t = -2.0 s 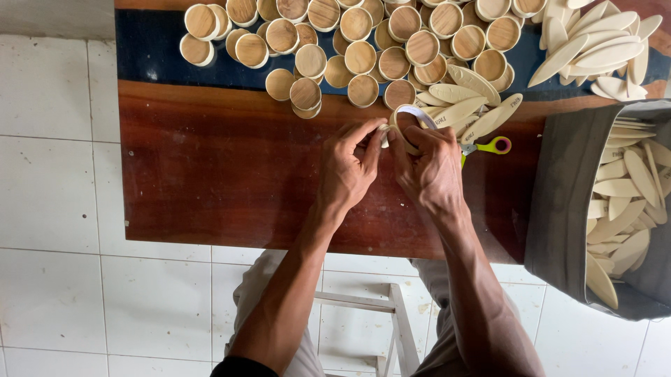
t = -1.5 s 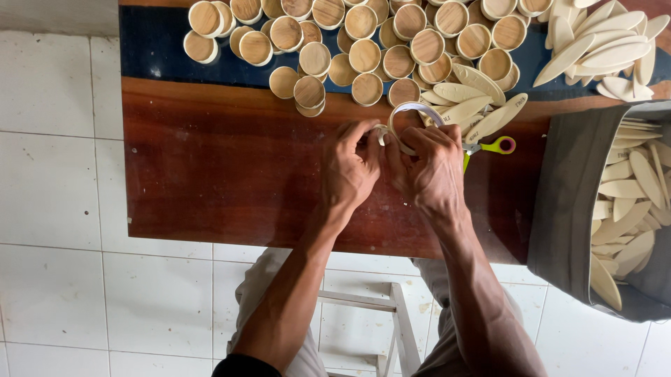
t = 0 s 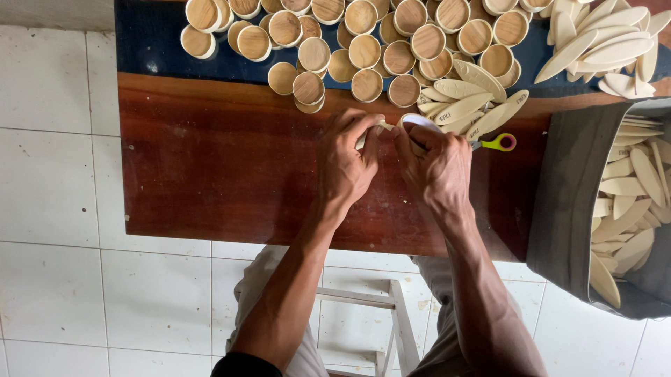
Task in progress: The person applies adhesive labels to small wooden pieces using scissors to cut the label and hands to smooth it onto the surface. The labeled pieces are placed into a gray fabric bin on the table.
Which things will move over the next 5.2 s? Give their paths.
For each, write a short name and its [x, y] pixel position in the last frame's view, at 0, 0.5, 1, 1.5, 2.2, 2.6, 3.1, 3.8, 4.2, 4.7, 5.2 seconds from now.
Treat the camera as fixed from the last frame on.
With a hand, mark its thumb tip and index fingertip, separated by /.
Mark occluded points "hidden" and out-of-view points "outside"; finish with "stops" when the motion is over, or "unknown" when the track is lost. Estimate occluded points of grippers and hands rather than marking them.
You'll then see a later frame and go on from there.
small surfboard-shaped wooden piece: [367, 134] [385, 140] [382, 141] [373, 141] [379, 154] [391, 154] [387, 140] [386, 129] [386, 127] [388, 124] [394, 120]
left hand: [377, 124]/[386, 118] [381, 127]/[393, 118] [380, 130]/[389, 125] [376, 134]/[381, 129] [387, 133]/[391, 130] [389, 136]/[393, 131] [381, 129]/[389, 119] [380, 127]/[390, 116] [380, 127]/[389, 114] [378, 128]/[387, 113] [388, 132]/[393, 113]
right hand: [398, 125]/[415, 162] [397, 130]/[413, 164] [397, 127]/[417, 159] [394, 132]/[421, 165] [403, 128]/[415, 164] [403, 127]/[418, 163] [401, 132]/[419, 167] [394, 129]/[411, 167] [393, 128]/[401, 154] [391, 129]/[401, 155] [395, 125]/[404, 146]

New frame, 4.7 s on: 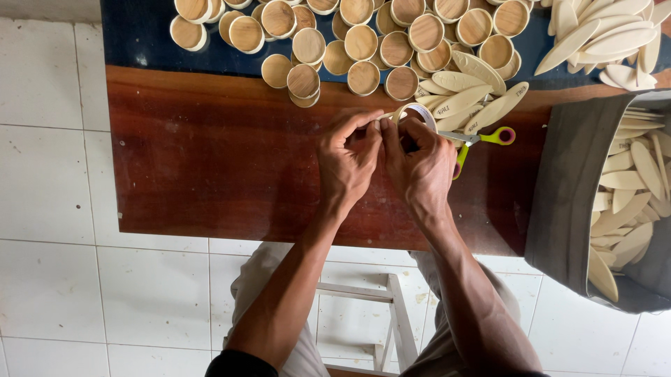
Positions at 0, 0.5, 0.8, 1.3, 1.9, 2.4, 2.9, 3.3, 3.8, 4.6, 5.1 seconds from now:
roll of masking tape: [415, 124] [422, 119] [420, 120] [423, 114] [431, 111] [431, 112] [430, 116] [426, 124] [428, 113] [438, 101] [442, 104]
small surfboard-shaped wooden piece: [385, 118] [390, 114] [386, 116] [386, 108] [390, 107] [392, 105] [393, 108] [394, 110] [388, 107] [391, 104] [396, 103]
left hand: [375, 122]/[383, 107] [385, 127]/[390, 107] [377, 121]/[386, 109] [373, 123]/[378, 114] [375, 124]/[378, 117] [373, 122]/[377, 114] [376, 121]/[381, 110] [381, 123]/[387, 116] [374, 125]/[374, 125] [372, 126]/[372, 123] [375, 128]/[375, 131]
right hand: [387, 124]/[398, 150] [392, 119]/[401, 141] [389, 123]/[402, 138] [386, 125]/[396, 142] [389, 119]/[405, 146] [389, 119]/[406, 146] [387, 120]/[403, 135] [388, 125]/[405, 142] [391, 118]/[405, 150] [406, 115]/[419, 140] [407, 110]/[422, 140]

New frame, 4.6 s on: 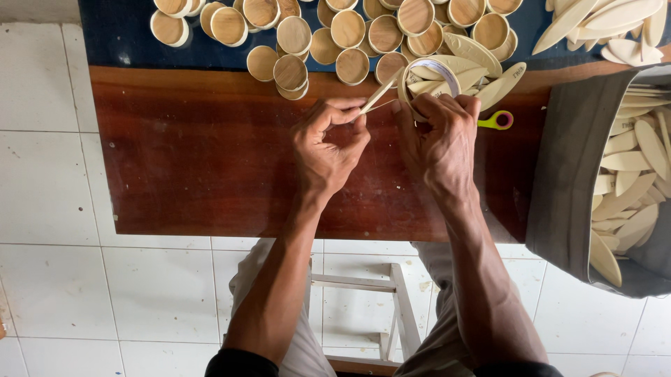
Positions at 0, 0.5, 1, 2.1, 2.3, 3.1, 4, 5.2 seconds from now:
roll of masking tape: [430, 87] [433, 89] [432, 91] [423, 106] [420, 110] [416, 119] stops
small surfboard-shaped wooden piece: [381, 92] [385, 90] [388, 93] [385, 102] [384, 104] [382, 110] stops
right hand: [397, 103]/[411, 128] [397, 98]/[414, 129] [398, 98]/[416, 130] [399, 109]/[415, 133] [391, 110]/[411, 136] [389, 107]/[410, 140] [392, 106]/[411, 141] [386, 108]/[413, 76]

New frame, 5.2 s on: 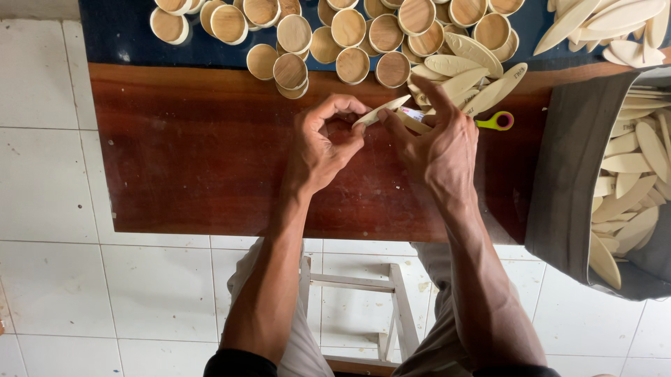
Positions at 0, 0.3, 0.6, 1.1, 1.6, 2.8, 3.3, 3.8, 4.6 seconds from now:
roll of masking tape: [417, 120] [416, 123] [410, 126] [408, 125] [403, 131] [402, 119] [418, 104] [432, 97] [436, 91]
small surfboard-shaped wooden piece: [382, 111] [382, 112] [377, 116] [376, 115] [374, 122] [375, 109] [380, 107] [384, 99] [387, 102]
left hand: [363, 127]/[365, 112] [364, 128]/[370, 105] [378, 124]/[375, 104] [372, 118]/[369, 102] [370, 125]/[375, 111] [361, 125]/[365, 123] [372, 129]/[377, 115] [374, 117]/[379, 109] [385, 116]/[386, 103]
right hand: [386, 108]/[413, 76] [385, 111]/[401, 93] [388, 113]/[395, 99] [383, 115]/[392, 106] [377, 125]/[395, 113] [381, 116]/[395, 129] [391, 114]/[398, 119] [392, 106]/[420, 123] [398, 98]/[420, 112]

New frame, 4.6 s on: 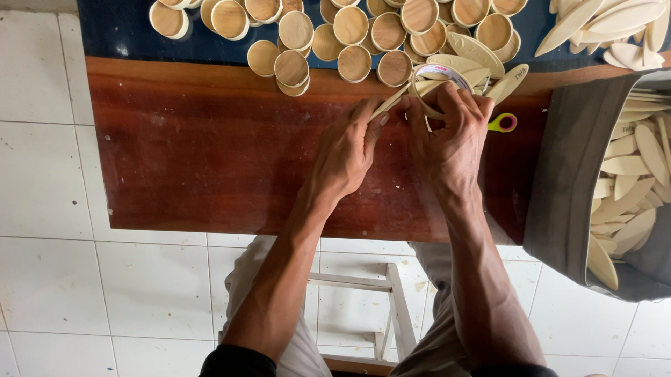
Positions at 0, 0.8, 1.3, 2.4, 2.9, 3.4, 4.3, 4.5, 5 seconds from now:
roll of masking tape: [439, 91] [437, 93] [437, 94] [434, 98] [432, 99] [433, 100] [427, 104] stops
left hand: [387, 115]/[388, 103] [383, 114]/[386, 109] [384, 111]/[391, 108] [387, 113]/[385, 112] [384, 110]/[382, 115] [382, 109]/[382, 115] [383, 109]/[385, 114] [383, 110]/[385, 116] [381, 111]/[381, 126]

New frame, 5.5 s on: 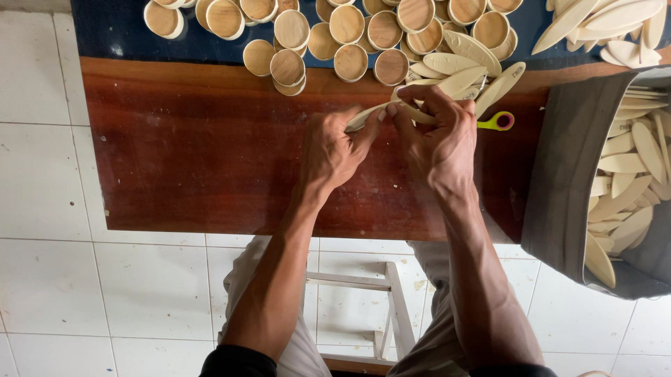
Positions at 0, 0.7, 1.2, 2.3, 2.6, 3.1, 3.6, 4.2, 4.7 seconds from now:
roll of masking tape: [418, 106] [415, 111] [421, 120] [430, 103] [437, 94] [444, 95] [450, 94] [451, 93] [452, 99]
small surfboard-shaped wooden piece: [369, 114] [366, 118] [374, 126] [393, 122] [392, 112] [398, 115] [404, 112] [397, 117] [394, 112]
left hand: [378, 113]/[364, 139] [377, 113]/[358, 142] [370, 116]/[364, 146] [399, 96]/[406, 127] [407, 98]/[417, 115] [431, 103]/[434, 117] [420, 102]/[429, 109] [429, 99]/[433, 116] [423, 97]/[417, 130]
right hand: [387, 107]/[398, 99] [396, 110]/[387, 100] [399, 117]/[385, 105] [437, 96]/[439, 110] [433, 98]/[429, 112] [432, 102]/[441, 113] [435, 100]/[448, 114] [436, 98]/[442, 107] [452, 97]/[445, 99]

